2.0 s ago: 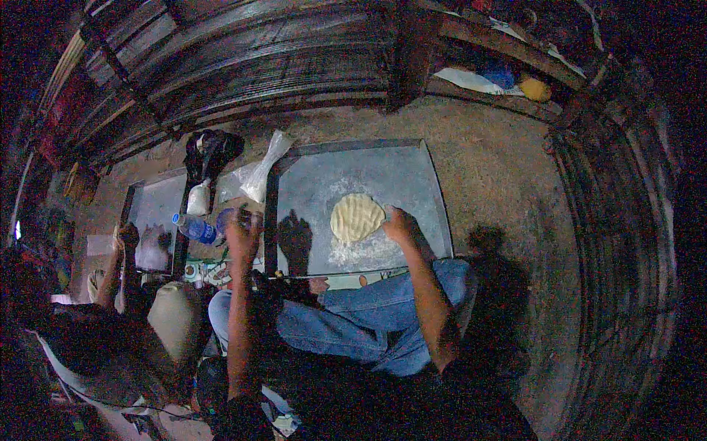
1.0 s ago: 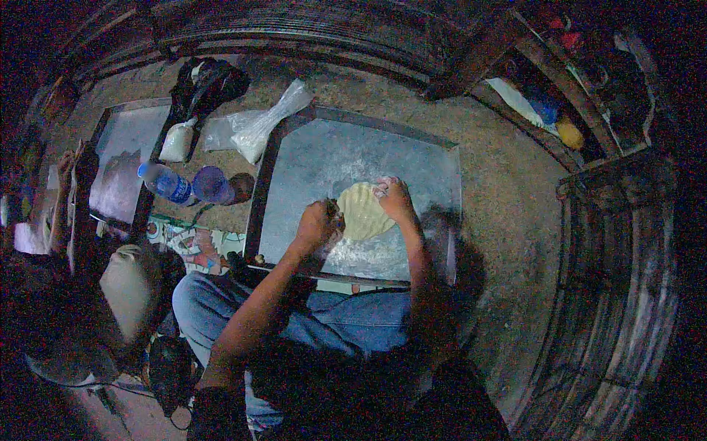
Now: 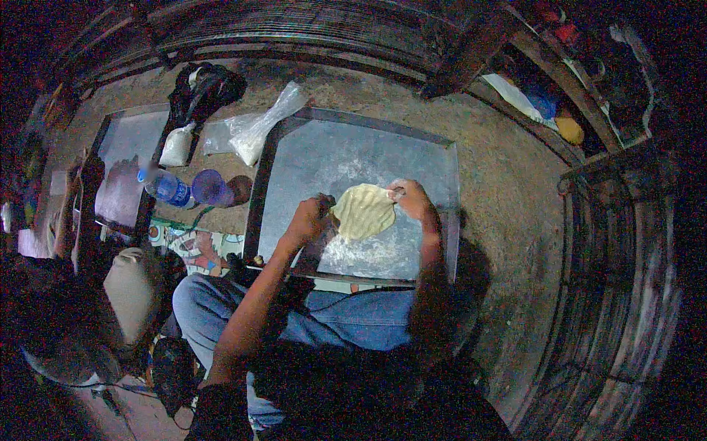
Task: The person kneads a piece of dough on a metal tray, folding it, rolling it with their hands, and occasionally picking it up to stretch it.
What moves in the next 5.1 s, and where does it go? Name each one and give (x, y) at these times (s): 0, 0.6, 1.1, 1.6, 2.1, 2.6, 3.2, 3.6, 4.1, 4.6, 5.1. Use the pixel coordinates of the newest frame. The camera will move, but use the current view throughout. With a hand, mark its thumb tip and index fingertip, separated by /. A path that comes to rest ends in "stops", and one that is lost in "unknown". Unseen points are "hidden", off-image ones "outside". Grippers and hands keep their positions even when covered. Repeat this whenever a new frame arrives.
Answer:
pale piece of dough: (363, 211) (362, 208) (354, 197) (357, 208) (358, 208) (354, 207) (352, 203) (352, 200) (357, 192) (350, 193) (349, 204)
left hand: (335, 218)/(333, 205) (334, 217)/(330, 211) (322, 198)/(317, 197) (326, 201)/(322, 199) (340, 220)/(333, 206) (335, 199)/(336, 199) (314, 182)/(308, 187) (303, 177)/(297, 184) (341, 189)/(351, 186) (350, 203)/(347, 195) (338, 206)/(345, 186)
right hand: (387, 195)/(389, 190) (374, 186)/(378, 180) (374, 183)/(379, 178) (382, 193)/(387, 191) (377, 207)/(379, 186) (370, 192)/(379, 185) (386, 178)/(395, 181) (397, 176)/(406, 181) (358, 195)/(364, 180) (363, 201)/(362, 180) (369, 203)/(362, 192)

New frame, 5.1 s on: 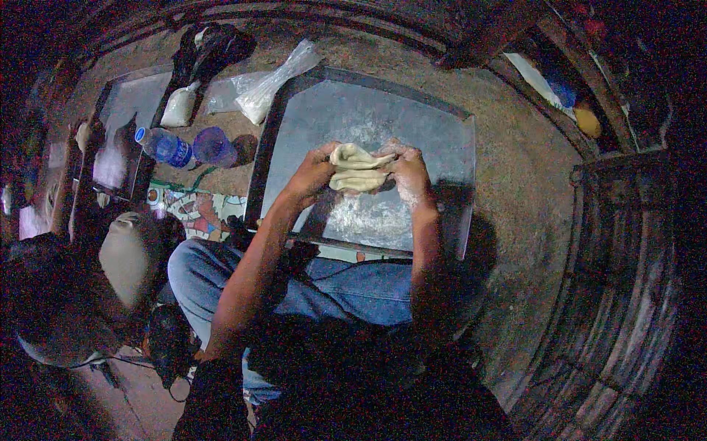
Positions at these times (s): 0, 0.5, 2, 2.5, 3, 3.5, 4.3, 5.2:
pale piece of dough: (360, 168) (355, 166) (315, 161) (346, 151) (313, 151) (325, 148) (334, 152) (321, 174)
left hand: (349, 169)/(357, 149) (352, 164)/(343, 147) (327, 135)/(323, 141) (355, 140)/(352, 133) (327, 135)/(320, 135) (338, 135)/(344, 127) (351, 149)/(321, 117) (303, 120)/(333, 140)
right hand: (381, 168)/(375, 156) (396, 158)/(388, 132) (359, 162)/(366, 133) (335, 189)/(342, 149) (328, 188)/(331, 153) (326, 193)/(343, 152) (329, 197)/(339, 159) (331, 215)/(326, 165)

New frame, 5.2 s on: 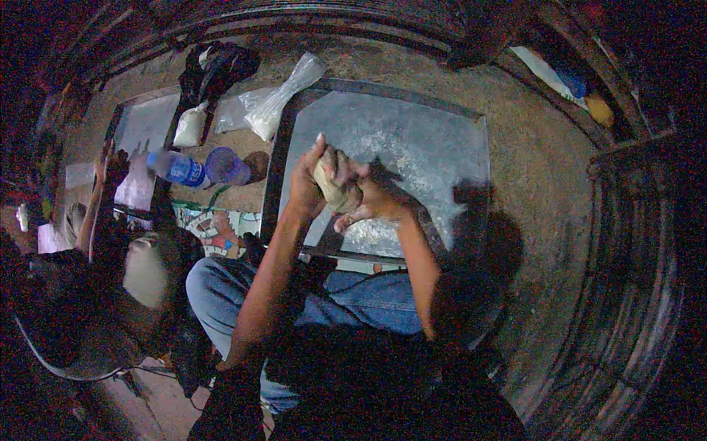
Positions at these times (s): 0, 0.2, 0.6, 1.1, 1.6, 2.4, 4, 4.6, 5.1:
pale piece of dough: (335, 186) (340, 178) (353, 156) (320, 177) (339, 179) (381, 166) (376, 168) (376, 181) (391, 170)
left hand: (311, 133)/(343, 151) (310, 129)/(349, 121) (338, 145)/(339, 129) (266, 129)/(281, 146) (316, 140)/(331, 156) (362, 162)/(358, 166) (368, 179)/(364, 162) (362, 170)/(357, 156) (360, 163)/(361, 136)
right hand: (348, 227)/(341, 176) (336, 212)/(341, 180) (351, 186)/(369, 151) (358, 163)/(350, 156) (352, 171)/(359, 162) (389, 155)/(392, 152) (385, 152)/(400, 153) (372, 209)/(366, 146) (384, 171)/(393, 153)

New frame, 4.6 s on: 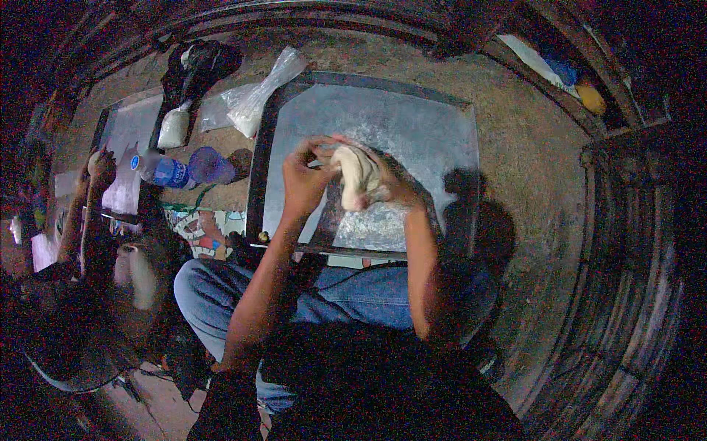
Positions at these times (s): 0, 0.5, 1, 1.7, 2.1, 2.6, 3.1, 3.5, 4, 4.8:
pale piece of dough: (356, 174) (375, 161) (414, 146) (375, 198) (361, 126) (380, 219) (366, 176) (351, 214) (378, 194) (388, 123)
left hand: (341, 164)/(335, 149) (338, 156)/(339, 128) (341, 164)/(338, 143) (326, 185)/(321, 157) (329, 173)/(325, 157) (328, 164)/(324, 156) (327, 168)/(323, 167) (320, 164)/(319, 166) (322, 166)/(324, 163) (321, 177)/(323, 173)
right hand: (352, 204)/(345, 139) (367, 163)/(376, 144) (391, 152)/(410, 130) (386, 227)/(372, 200) (350, 127)/(351, 108) (391, 228)/(392, 212) (367, 186)/(369, 168) (362, 227)/(360, 211) (385, 202)/(385, 188) (371, 102)/(385, 91)

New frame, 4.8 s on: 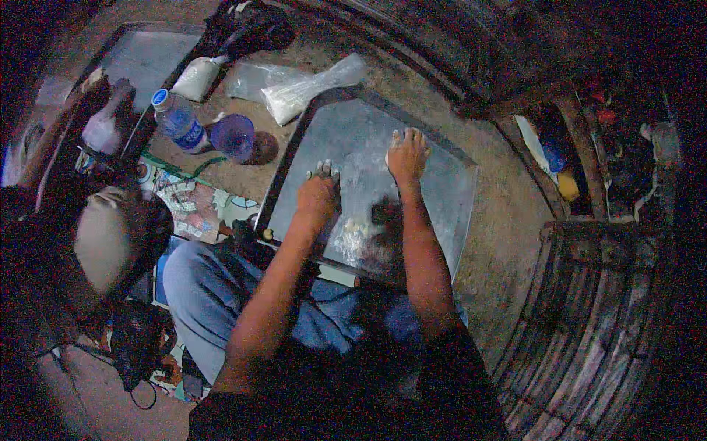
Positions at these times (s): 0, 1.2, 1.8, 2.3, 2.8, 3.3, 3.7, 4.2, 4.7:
pale piece of dough: (401, 158) (379, 138) (347, 226) (366, 199) (385, 221) (402, 227) (365, 193) (356, 204) (384, 210)
left hand: (330, 188)/(330, 184) (334, 184)/(331, 185) (322, 177)/(321, 171) (331, 187)/(327, 178) (351, 179)/(348, 172) (376, 205)/(374, 192) (384, 208)/(374, 186) (369, 179)/(372, 189) (397, 225)/(400, 178)
right hand: (395, 134)/(409, 129) (376, 141)/(386, 124) (356, 236)/(350, 219) (366, 207)/(373, 183) (407, 220)/(393, 212) (397, 222)/(405, 208) (400, 217)/(390, 196) (384, 214)/(382, 201) (360, 224)/(374, 200)

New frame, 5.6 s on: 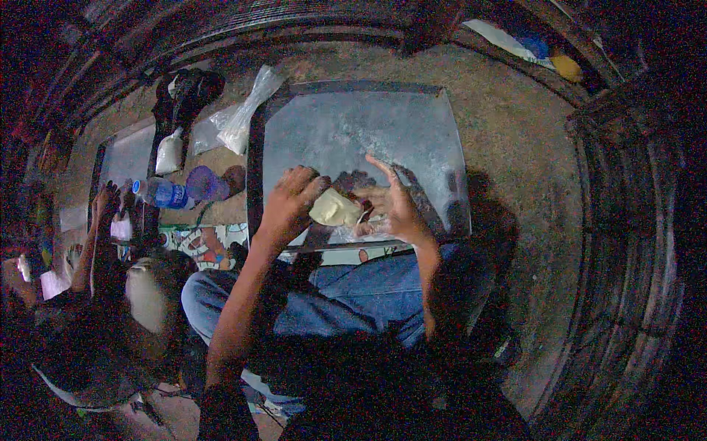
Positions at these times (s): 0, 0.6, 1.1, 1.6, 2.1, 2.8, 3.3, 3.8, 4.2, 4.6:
pale piece of dough: (335, 207) (349, 205) (353, 197) (352, 193) (375, 210) (360, 191) (352, 200) (342, 194) (349, 179) (343, 204)
left hand: (316, 206)/(324, 183) (339, 215)/(335, 193) (351, 222)/(353, 214) (347, 214)/(343, 206) (374, 236)/(375, 206) (343, 207)/(342, 194) (344, 204)/(352, 184) (322, 170)/(334, 175) (336, 175)/(339, 170) (331, 169)/(333, 179)
right hand: (356, 236)/(367, 163) (352, 218)/(354, 194) (366, 196)/(370, 145) (365, 203)/(361, 167) (381, 167)/(383, 180) (375, 185)/(374, 180) (356, 205)/(360, 188) (359, 180)/(364, 174) (346, 172)/(353, 168) (332, 191)/(340, 185)

